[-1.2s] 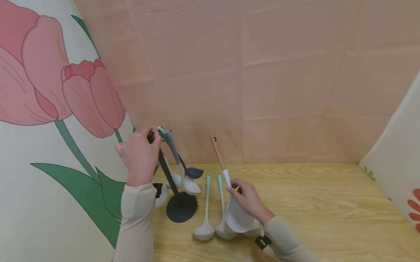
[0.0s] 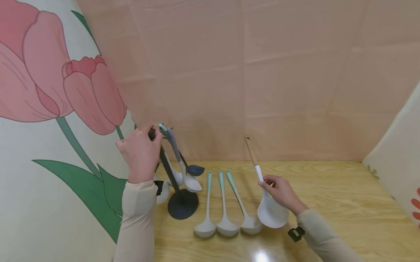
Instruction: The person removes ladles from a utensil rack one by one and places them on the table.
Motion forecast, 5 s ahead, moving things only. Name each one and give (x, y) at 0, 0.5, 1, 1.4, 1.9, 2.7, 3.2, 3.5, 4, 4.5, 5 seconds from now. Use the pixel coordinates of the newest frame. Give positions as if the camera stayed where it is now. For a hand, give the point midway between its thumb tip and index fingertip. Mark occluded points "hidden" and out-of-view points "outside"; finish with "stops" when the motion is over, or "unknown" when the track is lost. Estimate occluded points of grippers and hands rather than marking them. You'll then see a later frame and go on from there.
large white ladle with wooden handle: (262, 180) (264, 186) (267, 196) (266, 200) stops
white ladle with lavender handle: (181, 162) (181, 162) (181, 162) (181, 162) (181, 162) (181, 162) (181, 162) (181, 162) (181, 162) (181, 162) (178, 170)
right hand: (267, 182) (270, 188) (273, 197) (271, 201) (270, 201) (270, 201) (273, 193) (261, 185) (220, 182) (194, 183) (187, 181)

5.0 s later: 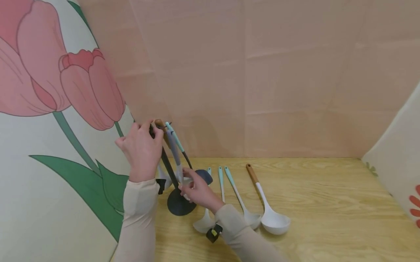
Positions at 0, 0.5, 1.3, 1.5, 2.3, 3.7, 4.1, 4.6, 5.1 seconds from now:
white ladle with lavender handle: (179, 167) (181, 173) (182, 174) (183, 175) (191, 176) (217, 178) (230, 178) (244, 179) (260, 178)
right hand: (187, 177) (188, 183) (189, 184) (190, 184) (198, 183) (222, 180) (234, 180) (250, 180) (266, 178)

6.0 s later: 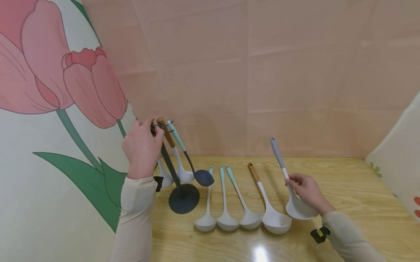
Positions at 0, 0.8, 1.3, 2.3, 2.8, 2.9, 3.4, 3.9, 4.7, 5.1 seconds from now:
white ladle with lavender handle: (287, 180) (291, 192) (294, 197) (290, 198) stops
dark ladle with teal handle: (186, 154) (186, 154) (186, 154) (186, 154) (186, 154) (186, 154) (186, 154) (186, 154) (180, 182) (181, 185)
right hand: (294, 179) (299, 192) (302, 196) (298, 195) (277, 183) (268, 183) (227, 186) (195, 187) (188, 190) (189, 191)

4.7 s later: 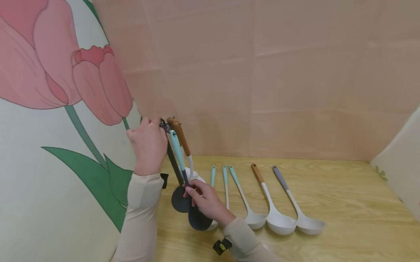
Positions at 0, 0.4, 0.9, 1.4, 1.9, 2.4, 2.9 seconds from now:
dark ladle with teal handle: (186, 180) (187, 182) (188, 183) (191, 182) (200, 179) (206, 178) (214, 178)
right hand: (192, 188) (193, 190) (195, 190) (197, 189) (204, 187) (209, 185) (216, 184)

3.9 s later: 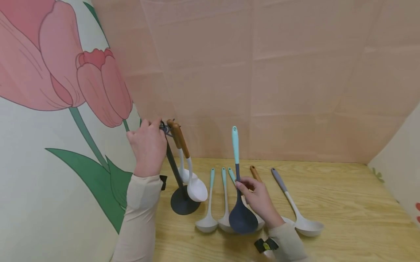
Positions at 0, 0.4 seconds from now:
dark ladle with teal handle: (238, 180) (255, 179)
right hand: (243, 183) (261, 180)

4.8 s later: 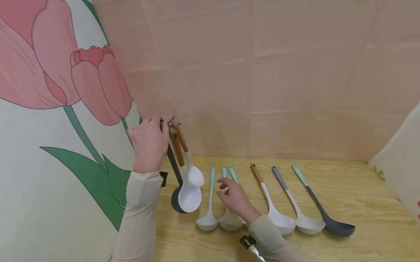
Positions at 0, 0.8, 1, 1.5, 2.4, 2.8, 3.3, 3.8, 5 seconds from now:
white ladle with wooden handle: (183, 170) (183, 170) (178, 176) (183, 180) (187, 181) (188, 180) (193, 180) (207, 181) (260, 178)
right hand: (225, 187) (188, 189) (187, 190) (188, 192) (193, 192) (194, 191) (199, 190) (212, 190) (264, 188)

